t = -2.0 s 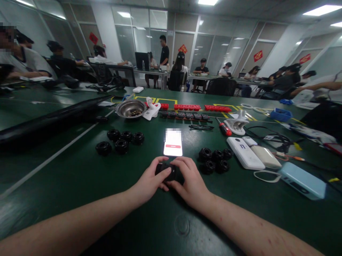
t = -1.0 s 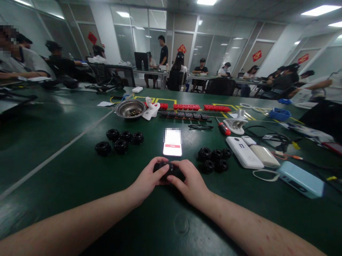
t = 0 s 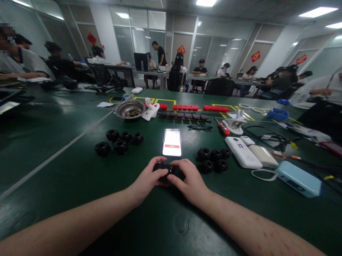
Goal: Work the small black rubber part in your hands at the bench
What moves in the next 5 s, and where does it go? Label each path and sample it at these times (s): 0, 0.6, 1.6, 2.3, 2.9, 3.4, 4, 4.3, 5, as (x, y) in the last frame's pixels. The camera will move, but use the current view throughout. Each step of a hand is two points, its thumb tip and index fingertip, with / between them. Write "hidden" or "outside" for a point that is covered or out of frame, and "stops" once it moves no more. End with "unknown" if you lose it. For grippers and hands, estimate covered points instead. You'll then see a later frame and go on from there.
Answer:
left hand: (168, 167)/(167, 160) (168, 167)/(166, 162) (165, 162)/(167, 164) (164, 161)/(166, 161) (164, 160)/(166, 162) (167, 164)/(166, 163) (166, 163)/(167, 164) (164, 162)/(167, 164) (166, 164)/(163, 160)

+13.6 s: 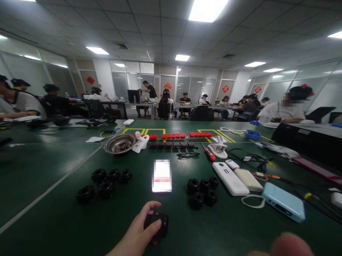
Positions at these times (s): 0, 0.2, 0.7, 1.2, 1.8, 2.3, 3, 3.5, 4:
small black rubber part: (158, 224) (158, 224) (158, 224) (157, 223) (157, 223) (160, 231) (162, 231) (164, 227) (149, 243)
left hand: (159, 217)/(159, 206) (160, 219)/(159, 207) (159, 218)/(159, 206) (158, 216)/(159, 206) (159, 216)/(160, 208) (162, 223)/(162, 212) (162, 224)/(162, 207) (166, 244)/(164, 208) unknown

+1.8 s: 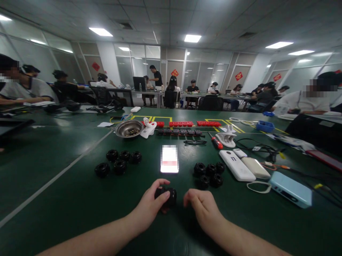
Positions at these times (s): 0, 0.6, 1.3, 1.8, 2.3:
small black rubber part: (167, 196) (170, 202) (172, 202) (173, 199) (161, 210)
left hand: (169, 190)/(169, 184) (172, 195)/(171, 187) (172, 196)/(172, 184) (175, 213)/(173, 185) unknown
right hand: (187, 189)/(190, 205) (176, 214)/(176, 199) (173, 218)/(177, 198) (181, 207)/(173, 190) (155, 222)/(150, 200)

